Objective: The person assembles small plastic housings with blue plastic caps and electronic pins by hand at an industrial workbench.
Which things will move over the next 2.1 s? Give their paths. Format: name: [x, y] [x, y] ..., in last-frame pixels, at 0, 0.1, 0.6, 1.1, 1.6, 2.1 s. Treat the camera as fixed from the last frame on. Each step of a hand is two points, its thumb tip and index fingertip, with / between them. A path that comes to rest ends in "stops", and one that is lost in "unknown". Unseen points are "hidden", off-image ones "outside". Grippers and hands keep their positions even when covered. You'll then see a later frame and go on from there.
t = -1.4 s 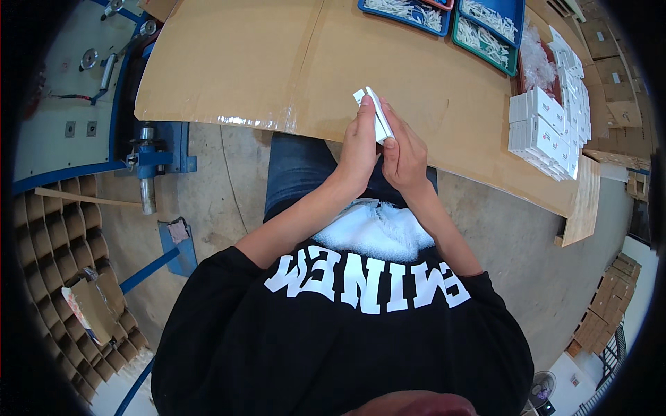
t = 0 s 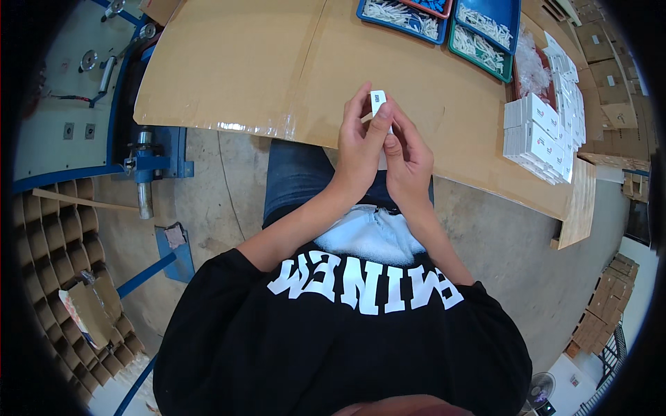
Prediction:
left hand: [382, 105]/[373, 86] [370, 103]/[368, 87] [366, 109]/[370, 91] [368, 111]/[370, 91] [372, 137]/[366, 80] [378, 133]/[373, 89]
right hand: [383, 132]/[390, 102] [374, 129]/[383, 102] [381, 131]/[383, 102] [384, 133]/[387, 108] [373, 121]/[371, 105] [381, 125]/[373, 106]

